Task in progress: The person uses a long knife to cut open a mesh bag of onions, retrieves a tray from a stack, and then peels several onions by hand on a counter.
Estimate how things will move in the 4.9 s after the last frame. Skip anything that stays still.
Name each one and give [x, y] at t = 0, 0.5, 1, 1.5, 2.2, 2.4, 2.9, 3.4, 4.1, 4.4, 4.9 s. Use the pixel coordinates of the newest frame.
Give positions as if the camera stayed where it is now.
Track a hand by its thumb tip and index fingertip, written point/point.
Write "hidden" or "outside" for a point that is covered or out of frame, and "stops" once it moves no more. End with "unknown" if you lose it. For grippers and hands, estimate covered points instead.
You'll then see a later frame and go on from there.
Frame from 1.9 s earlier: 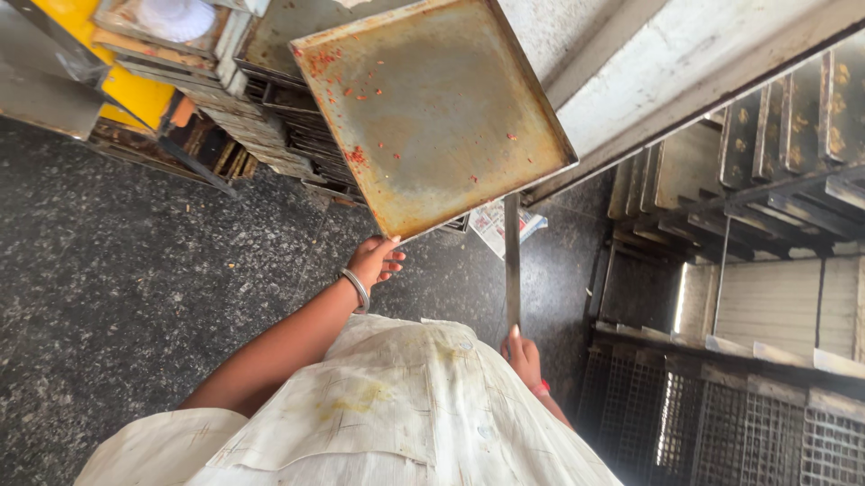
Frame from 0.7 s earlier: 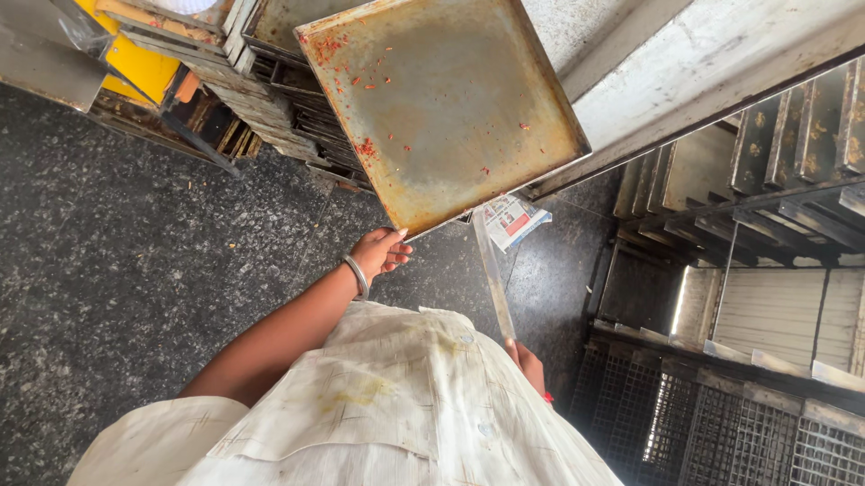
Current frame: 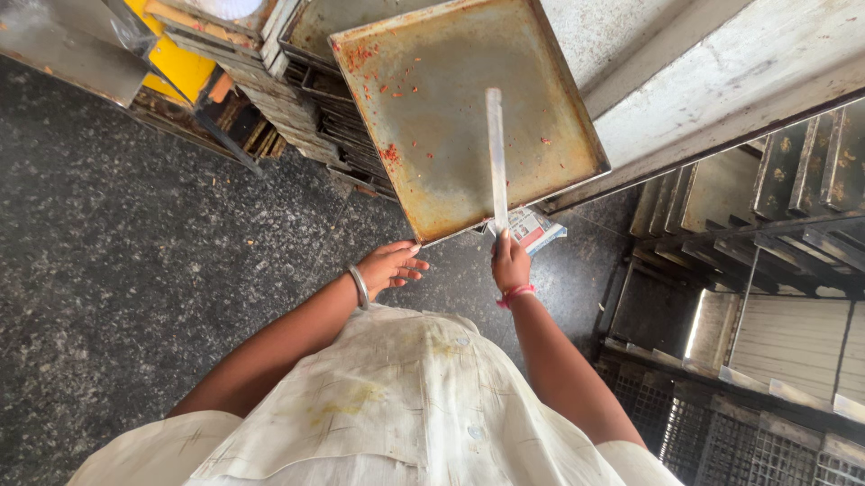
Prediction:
square metal baking tray: [466, 115] [465, 115] [457, 113] [446, 111] [444, 113] [448, 108] [448, 116] [446, 115] [447, 110] [439, 116] [538, 306]
long knife with blue handle: [497, 173] [514, 299] [547, 162] [518, 241] [513, 159] [507, 174] [511, 305] [521, 153] [536, 339] [557, 332] [593, 403]
left hand: [415, 248]/[422, 248] [417, 230]/[418, 240] [398, 216]/[405, 223] [381, 201]/[392, 214] [382, 199]/[395, 212] [376, 208]/[384, 214] [368, 213]/[379, 219] [373, 203]/[381, 212] [361, 145]/[365, 157] [357, 145]/[356, 164] [479, 305]/[492, 282]
right hand: [506, 231]/[494, 254] [524, 343]/[516, 367] [544, 223]/[527, 244] [515, 294]/[507, 312] [515, 231]/[536, 223] [507, 243]/[519, 242] [511, 353]/[519, 361] [518, 221]/[508, 237] [512, 380]/[494, 397] [525, 381]/[502, 387] [539, 414]/[534, 406]

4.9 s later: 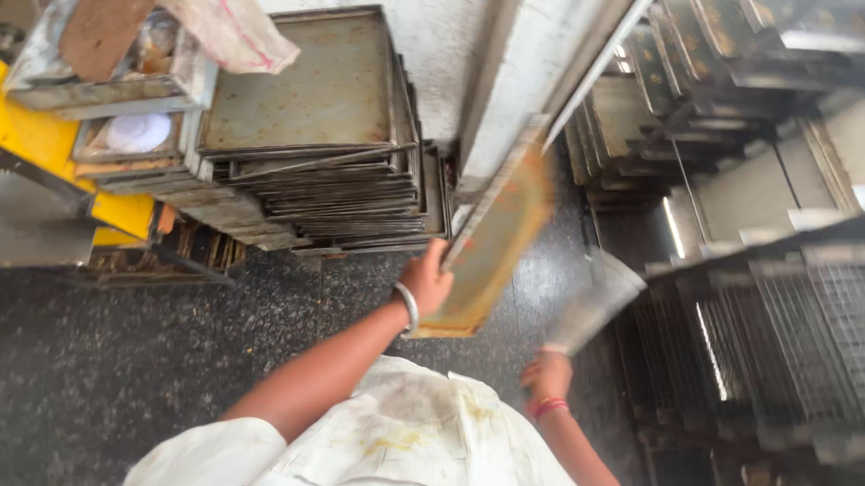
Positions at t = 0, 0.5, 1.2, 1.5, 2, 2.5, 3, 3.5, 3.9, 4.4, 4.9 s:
square metal baking tray: [489, 243] [581, 289] [529, 258] [531, 221] [575, 166] [562, 151] [551, 146] [551, 131] [628, 151] [650, 334] [619, 385]
long knife with blue handle: [592, 308] outside [579, 423] [553, 367] [658, 294] [504, 323] [652, 356] [567, 382] [741, 356] [568, 410] outside
left hand: [443, 269]/[443, 244] [526, 286]/[533, 262] [491, 251]/[497, 243] [466, 228]/[474, 222] [480, 187]/[494, 165] [486, 184]/[499, 160] [476, 181]/[485, 162] [467, 179]/[482, 155] [503, 204]/[526, 176] [555, 286]/[572, 290] [541, 327]/[569, 320]
right hand: [555, 343]/[548, 340] outside [554, 444]/[542, 463] [547, 416]/[543, 431] [567, 350]/[568, 346] [516, 410]/[536, 379] [612, 425]/[626, 413] [541, 437]/[545, 446] [659, 386]/[639, 378] [552, 431]/[533, 437] outside

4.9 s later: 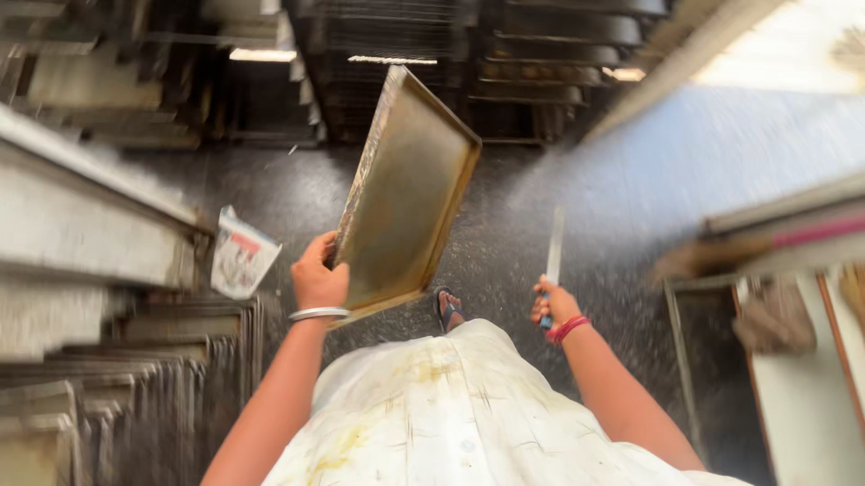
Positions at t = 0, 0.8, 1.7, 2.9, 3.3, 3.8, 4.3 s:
square metal baking tray: [403, 200] [571, 420] outside outside outside outside outside
long knife with blue handle: [554, 259] outside outside outside outside outside outside
left hand: [339, 262]/[335, 233] [533, 403]/[544, 397] outside outside outside outside outside
right hand: [542, 278]/[538, 288] outside outside outside outside outside outside

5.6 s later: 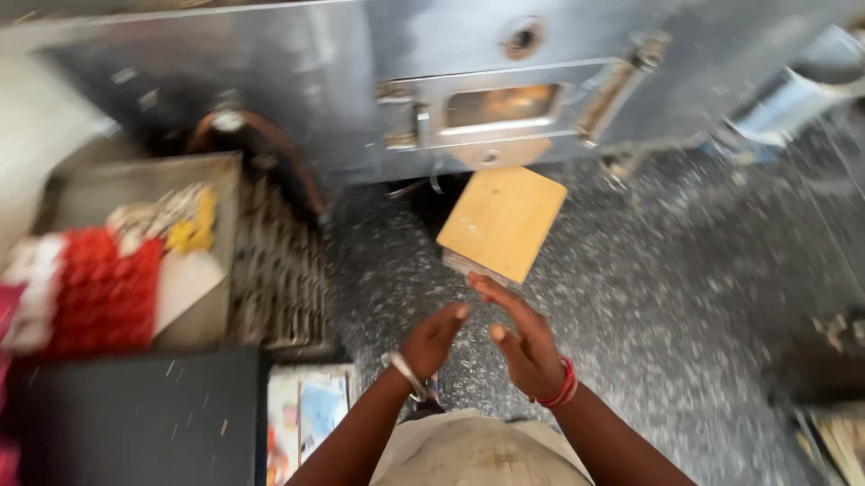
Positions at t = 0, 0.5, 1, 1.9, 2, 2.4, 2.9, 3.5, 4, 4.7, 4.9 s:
left hand: [462, 311]/[466, 297] [694, 348]/[692, 341] outside outside outside outside outside outside outside outside outside
right hand: [492, 325]/[479, 283] [742, 348]/[733, 345] outside outside outside outside outside outside outside outside outside

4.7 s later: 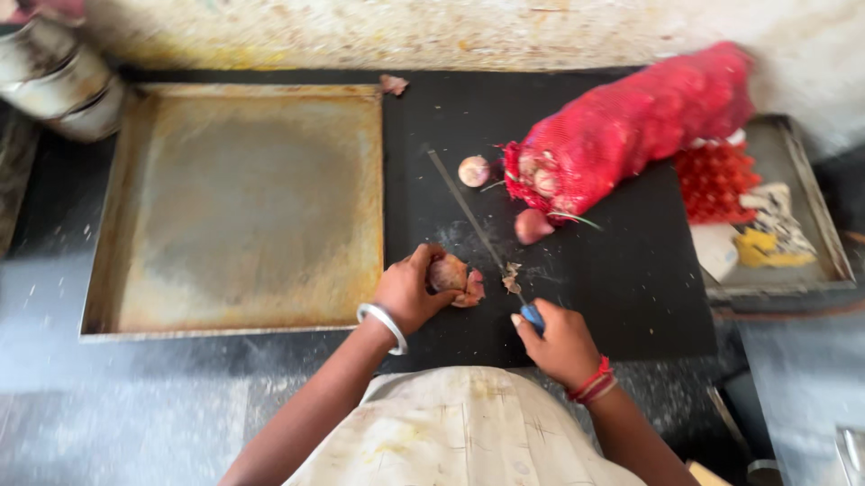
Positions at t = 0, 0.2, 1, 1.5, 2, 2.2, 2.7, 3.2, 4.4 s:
long knife with blue handle: [484, 240] [452, 218] [446, 198] [482, 279] [505, 248] [487, 207] [444, 196] [464, 228] [451, 191]
large purple onion: [447, 275] [456, 265] [456, 260] [458, 257] [441, 276] [453, 270] [456, 259] [465, 257] [465, 253]
left hand: [457, 296]/[440, 254] [471, 282]/[452, 243] [468, 279]/[455, 240] [470, 272]/[452, 233] [458, 296]/[446, 240] [469, 289]/[463, 246] [457, 275]/[454, 235] [469, 275]/[462, 244] [470, 272]/[462, 244]
right hand: [513, 314]/[530, 318] [495, 298]/[507, 304] [476, 269]/[490, 275] [519, 353]/[536, 354] [535, 329]/[540, 336] [507, 286]/[505, 298] [481, 272]/[493, 276] [500, 300]/[511, 288] [485, 269]/[492, 270]

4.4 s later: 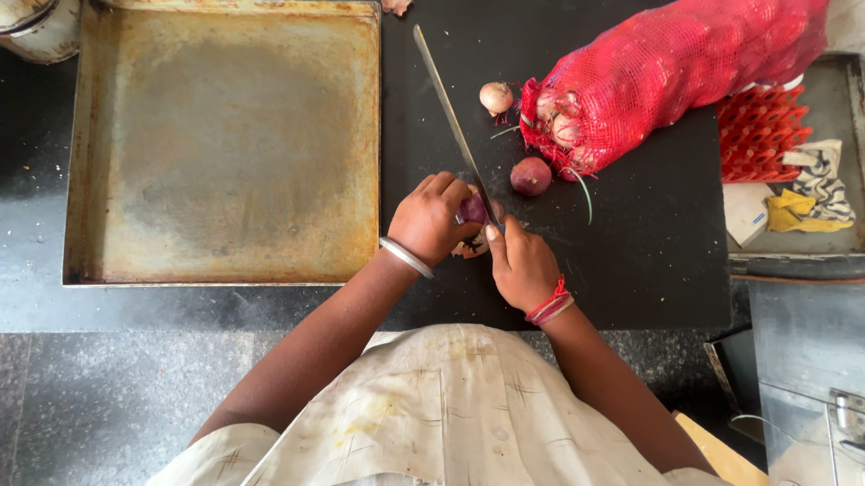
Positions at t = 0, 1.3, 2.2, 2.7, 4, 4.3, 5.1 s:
long knife with blue handle: [459, 135] [514, 237] [465, 114] [469, 96] [553, 120] [516, 109] [554, 106]
large purple onion: [470, 208] [460, 213] [465, 212] [485, 204] [488, 237] [496, 242] [480, 244]
left hand: [473, 230]/[466, 200] [463, 241]/[447, 200] [444, 206]/[480, 192] [487, 216]/[493, 172] [503, 278]/[492, 190] [504, 282]/[505, 196] [504, 266]/[489, 187]
right hand: [491, 228]/[498, 229] [547, 311]/[558, 325] [521, 261]/[500, 269] [510, 252]/[510, 243] [518, 256]/[518, 213] [520, 250]/[520, 222] [530, 241]/[530, 215]

